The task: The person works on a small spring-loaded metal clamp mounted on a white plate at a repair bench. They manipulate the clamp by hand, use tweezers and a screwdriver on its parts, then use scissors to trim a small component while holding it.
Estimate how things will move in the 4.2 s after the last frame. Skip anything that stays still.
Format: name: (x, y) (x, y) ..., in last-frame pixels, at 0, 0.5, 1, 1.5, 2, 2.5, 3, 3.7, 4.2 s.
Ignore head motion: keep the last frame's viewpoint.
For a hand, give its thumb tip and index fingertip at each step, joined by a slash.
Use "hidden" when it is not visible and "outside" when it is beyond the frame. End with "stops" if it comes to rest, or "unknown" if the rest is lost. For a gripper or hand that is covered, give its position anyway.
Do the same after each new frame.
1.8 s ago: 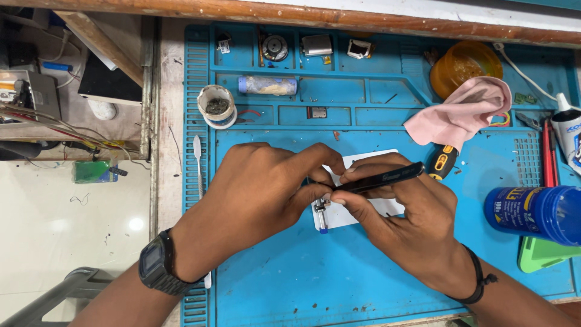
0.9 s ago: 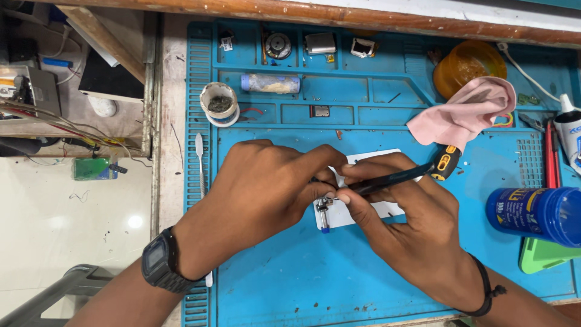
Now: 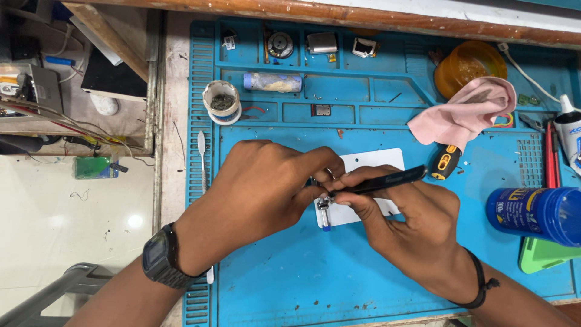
black tweezers: (379, 183) (382, 177) (393, 174) (373, 193) (372, 179) (375, 161) (380, 169) (429, 166) (385, 190)
white plate with spring-loaded metal clamp: (360, 189) (360, 189) (360, 188) (358, 186) (358, 177) (367, 163) stops
small black and silver phone component: (328, 196) (329, 194) (332, 198) (324, 198) (331, 191) (334, 175) (358, 229) (342, 229) (331, 229)
left hand: (322, 193)/(332, 172) (326, 196)/(333, 175) (319, 203)/(327, 176) (318, 243)/(332, 172) (311, 218)/(327, 169) (316, 199)/(314, 158) (310, 226)/(313, 191) (343, 249)/(339, 239) (324, 241)/(326, 216)
right hand: (344, 193)/(352, 182) (347, 194)/(353, 179) (361, 196)/(363, 184) (342, 205)/(342, 193) (358, 208)/(362, 198) (358, 170)/(355, 163) (356, 188)/(359, 178) (380, 183)/(383, 169) (356, 216)/(358, 205)

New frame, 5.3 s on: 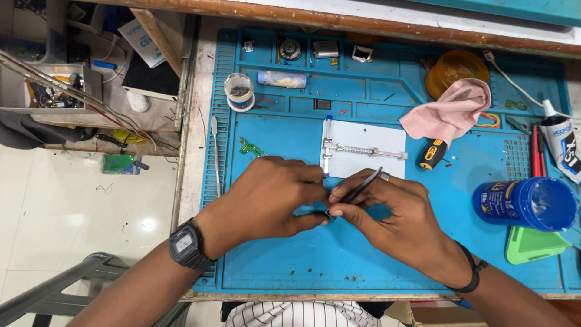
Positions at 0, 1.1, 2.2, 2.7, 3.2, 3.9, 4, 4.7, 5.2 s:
black tweezers: (356, 191) (361, 192) (363, 196) (365, 194) (367, 202) (362, 212) (364, 212) (362, 218) (363, 230)
left hand: (321, 225)/(316, 206) (318, 220)/(317, 205) (320, 223)/(317, 207) (320, 222)/(316, 206) (317, 223)/(316, 211) (312, 224)/(308, 217) (311, 224)/(304, 219) (312, 225)/(310, 218) (319, 225)/(311, 221)
right hand: (338, 210)/(342, 199) (340, 213)/(352, 209) (336, 212)/(357, 211) (341, 213)/(359, 209) (340, 215)/(344, 204) (338, 220)/(341, 211) (337, 219)/(341, 212) (333, 226)/(343, 204) (350, 236)/(344, 226)

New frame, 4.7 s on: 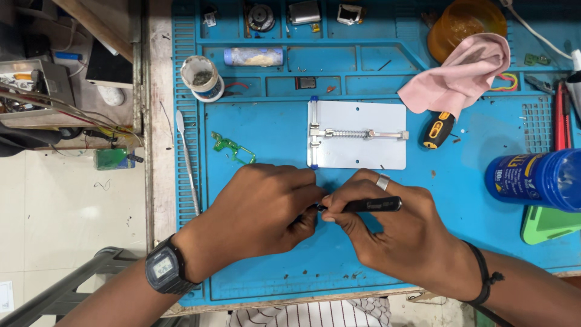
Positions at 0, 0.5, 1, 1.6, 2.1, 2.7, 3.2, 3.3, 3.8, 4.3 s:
black tweezers: (361, 205) (363, 216) (368, 212) (362, 215) (363, 218) (369, 232) (381, 184) (400, 174) (385, 188) (355, 196)
left hand: (309, 214)/(306, 207) (316, 214)/(308, 210) (321, 219)/(318, 209) (317, 217)/(312, 207) (322, 218)/(315, 207) (324, 219)/(315, 204) (312, 217)/(314, 210) (311, 223)/(320, 210) (319, 230)/(306, 208) (306, 236)/(313, 229)
right hand: (330, 215)/(338, 194) (351, 222)/(342, 215) (357, 215)/(341, 209) (357, 218)/(337, 211) (366, 216)/(343, 214) (364, 222)/(346, 226) (355, 207)/(345, 202) (357, 202)/(357, 193) (348, 218)/(345, 199) (364, 219)/(356, 188)

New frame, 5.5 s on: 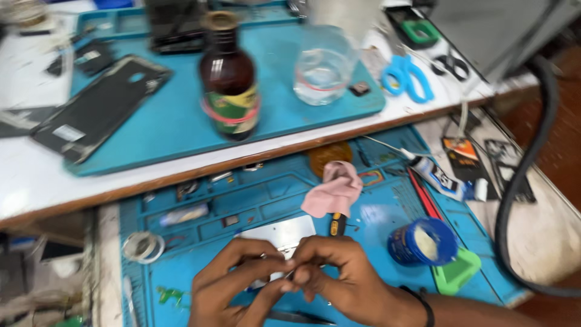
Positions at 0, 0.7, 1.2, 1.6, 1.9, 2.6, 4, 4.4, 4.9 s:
small black and silver phone component: (289, 275) (259, 280) (284, 277) (281, 278) (281, 273) (296, 265) (290, 270) (299, 285) hidden
black-handled scissors: (449, 62) (449, 62) (449, 62) (475, 83) (474, 85) hidden outside outside (337, 319)
left hand: (288, 286)/(285, 263) (239, 281)/(258, 265) (272, 277)/(288, 264) (261, 277)/(281, 265) (282, 279)/(280, 261) (296, 279)/(292, 259) (287, 286)/(291, 259) (306, 298)/(307, 281) (301, 289)/(292, 276)
right hand: (299, 277)/(298, 278) (488, 131)/(485, 124) (471, 100)/(452, 75) (469, 91)/(481, 92) (459, 96)/(473, 95) (467, 223)/(458, 190) outside/(387, 316) (430, 307)/(380, 305) (360, 326)/(356, 314)

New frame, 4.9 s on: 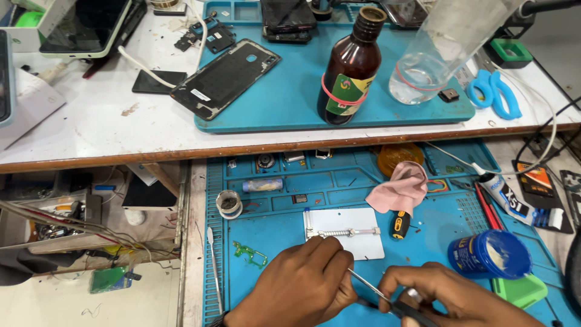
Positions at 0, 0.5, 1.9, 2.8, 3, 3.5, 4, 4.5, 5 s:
small black and silver phone component: hidden hidden hidden hidden hidden (365, 293) (368, 296) (347, 258) (324, 232)
black-handled scissors: (395, 306) (390, 315) (382, 307) (409, 283) (405, 269) (400, 288) (399, 300) (365, 291) (388, 273)
left hand: (348, 278)/(341, 265) (324, 257)/(317, 249) (343, 281)/(338, 263) (314, 228)/(340, 251) (318, 231)/(353, 242) (363, 299)/(368, 260) (369, 312)/(367, 265) (345, 268)/(350, 248) (319, 239)/(326, 220)
right hand: outside/(395, 317) outside/(381, 321) (412, 312)/(372, 314) (436, 319)/(384, 287) (393, 301)/(387, 259) (372, 308)/(389, 268) (373, 304)/(390, 278) (372, 285)/(362, 268) (413, 298)/(362, 277)

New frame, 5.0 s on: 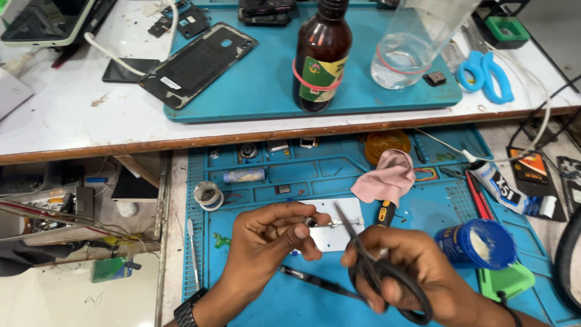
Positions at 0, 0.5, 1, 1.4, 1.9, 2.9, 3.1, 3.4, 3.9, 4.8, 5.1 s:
small black and silver phone component: (310, 222) (320, 246) (318, 254) (320, 258) (329, 269) (329, 258) (328, 258) (327, 260) (331, 261) (336, 267) (337, 266)
black-handled scissors: (370, 263) (377, 297) (378, 297) (383, 300) (387, 317) (382, 298) (381, 297) (381, 300) (381, 312) (383, 323) (380, 323)
left hand: (305, 229)/(313, 210) (313, 248)/(324, 234) (314, 254)/(322, 244) (311, 256)/(324, 243) (322, 264)/(335, 256) (323, 258)/(334, 251) (321, 256)/(333, 253) (317, 257)/(334, 256) (317, 260)/(337, 256) (321, 267)/(345, 258) (322, 268)/(343, 258)
right hand: (393, 288)/(348, 267) (424, 298)/(360, 289) (430, 285)/(372, 290) (453, 277)/outside outside (401, 308)/(383, 325) (391, 306)/(382, 326) (387, 311)/outside outside outside/(381, 309) outside/(375, 299)

